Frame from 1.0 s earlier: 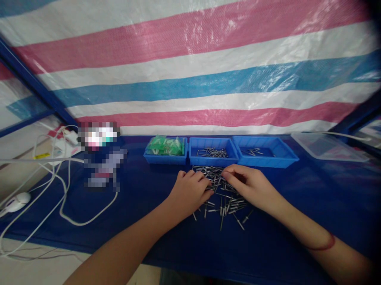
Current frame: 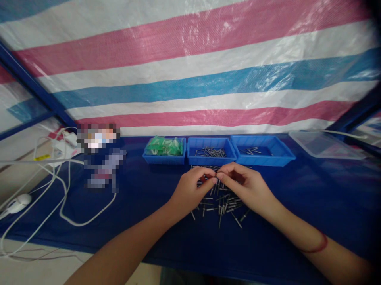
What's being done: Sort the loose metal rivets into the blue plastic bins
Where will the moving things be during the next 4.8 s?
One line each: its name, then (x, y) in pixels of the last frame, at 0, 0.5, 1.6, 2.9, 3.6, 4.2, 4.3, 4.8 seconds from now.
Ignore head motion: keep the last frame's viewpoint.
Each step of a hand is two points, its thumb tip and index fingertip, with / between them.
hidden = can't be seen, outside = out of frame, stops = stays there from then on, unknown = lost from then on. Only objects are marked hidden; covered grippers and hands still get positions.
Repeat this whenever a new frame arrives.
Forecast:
left hand: (216, 181)/(217, 179) (214, 179)/(212, 177) (214, 193)/(207, 190) (220, 184)/(220, 181) (216, 180)/(213, 174) (215, 192)/(209, 189) (217, 196)/(211, 190) (214, 184)/(212, 184)
right hand: (219, 176)/(219, 179) (220, 177)/(218, 178) (242, 158)/(241, 159) (220, 178)/(218, 178) (223, 175)/(222, 176) (256, 149)/(258, 149) (252, 151)/(254, 151) (229, 173)/(227, 171)

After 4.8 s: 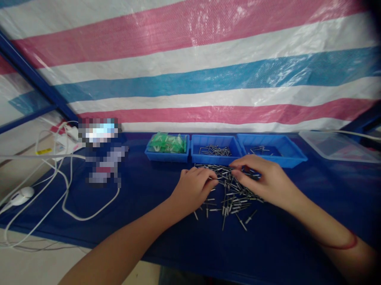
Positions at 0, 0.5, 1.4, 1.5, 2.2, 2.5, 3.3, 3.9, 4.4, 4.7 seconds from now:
metal rivet: hidden hidden hidden hidden hidden (220, 177) (221, 173) (223, 180) (224, 166) (259, 141)
left hand: (218, 183)/(216, 183) (218, 178)/(217, 176) (222, 180)/(219, 180) (222, 179)/(219, 176) (220, 195)/(217, 193) (221, 182)/(218, 181) (218, 180)/(219, 174) (224, 186)/(223, 185) (221, 182)/(218, 175) (217, 189)/(215, 182)
right hand: (236, 172)/(232, 170) (224, 178)/(222, 180) (226, 179)/(222, 179) (229, 175)/(226, 176) (262, 150)/(258, 151) (232, 177)/(229, 172) (227, 177)/(227, 177) (226, 180)/(223, 180) (234, 170)/(231, 172) (267, 147)/(265, 148)

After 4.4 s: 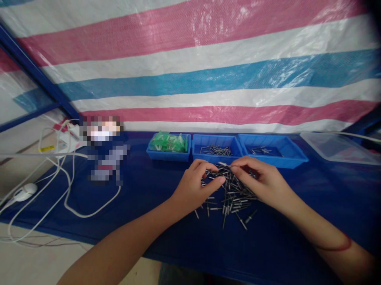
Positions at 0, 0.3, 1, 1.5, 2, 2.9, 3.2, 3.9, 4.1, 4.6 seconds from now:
metal rivet: (225, 165) (260, 141) hidden hidden hidden hidden hidden hidden hidden hidden
metal rivet: hidden hidden hidden (219, 172) (224, 175) (264, 145) hidden hidden hidden hidden
left hand: (222, 180)/(219, 173) (218, 187)/(216, 181) (214, 187)/(210, 188) (225, 175)/(217, 174) (227, 181)/(223, 181) (220, 192)/(221, 185) (234, 208)/(229, 193) (219, 189)/(218, 188) (216, 180)/(217, 180) (223, 180)/(222, 178)
right hand: (235, 169)/(232, 171) (268, 146)/(266, 148) (237, 167)/(234, 167) (223, 182)/(220, 181) (228, 176)/(226, 176) (272, 146)/(272, 148) (255, 155)/(253, 154) (232, 174)/(230, 176) (234, 176)/(229, 177) (225, 175)/(224, 177)

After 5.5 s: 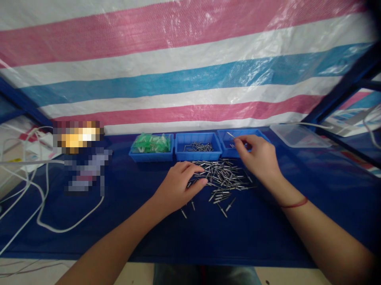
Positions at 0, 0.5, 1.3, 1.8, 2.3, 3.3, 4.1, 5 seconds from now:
pile of metal rivets: (215, 180) (209, 179) (218, 179) (216, 177) (207, 182) stops
left hand: (206, 182)/(205, 171) (187, 221)/(186, 174) (220, 186)/(214, 168) (211, 185)/(214, 174) (209, 183)/(216, 177) (198, 165)/(201, 167) (196, 166)/(196, 167) (207, 188)/(204, 178)
right hand: (236, 142)/(234, 142) (234, 210)/(240, 169) (232, 167)/(224, 160) (233, 164)/(227, 164) (241, 147)/(231, 144) (196, 161)/(195, 160) (200, 162)/(197, 163) (225, 145)/(222, 143)

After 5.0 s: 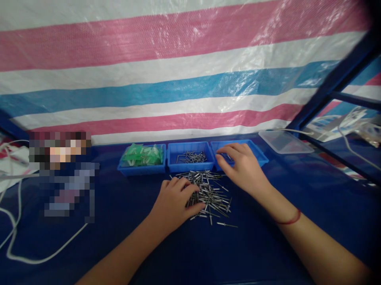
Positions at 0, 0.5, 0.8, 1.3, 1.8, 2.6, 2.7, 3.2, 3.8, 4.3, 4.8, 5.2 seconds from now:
metal rivet: hidden (194, 181) (195, 184) (198, 178) (225, 146) hidden hidden hidden hidden hidden hidden hidden
left hand: (202, 204)/(199, 193) (190, 183)/(190, 185) (193, 184)/(193, 186) (190, 183)/(191, 183) (198, 197)/(199, 187) (192, 185)/(194, 185) (191, 183)/(193, 182) (191, 183)/(194, 182) (189, 182)/(191, 180) (194, 189)/(197, 186) (194, 195)/(196, 192) (193, 194)/(191, 193)
right hand: (219, 157)/(216, 155) (200, 185)/(193, 184) (195, 190)/(188, 188) (199, 182)/(198, 181) (229, 148)/(228, 149) (202, 187)/(195, 183) (197, 191)/(191, 186) (196, 189)/(190, 186) (201, 181)/(200, 179) (223, 154)/(222, 156) (228, 153)/(227, 151) (218, 163)/(215, 164)

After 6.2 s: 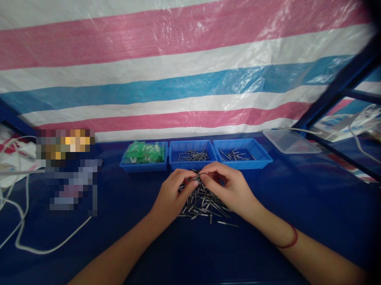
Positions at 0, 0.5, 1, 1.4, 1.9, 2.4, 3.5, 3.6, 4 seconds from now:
metal rivet: hidden hidden hidden hidden (191, 176) (198, 178) (238, 138) hidden hidden
left hand: (195, 183)/(197, 179) (192, 181)/(192, 178) (189, 183)/(192, 181) (191, 191)/(190, 191) (187, 176)/(187, 178) (195, 181)/(194, 183) (191, 187)/(191, 187) (191, 191)/(188, 190) (190, 187)/(189, 189)
right hand: (203, 176)/(201, 178) (201, 180)/(199, 181) (244, 141)/(237, 144) (227, 151)/(222, 156) (198, 183)/(198, 177) (200, 177)/(200, 179) (236, 142)/(232, 144) (239, 140)/(233, 143) (215, 159)/(212, 163)

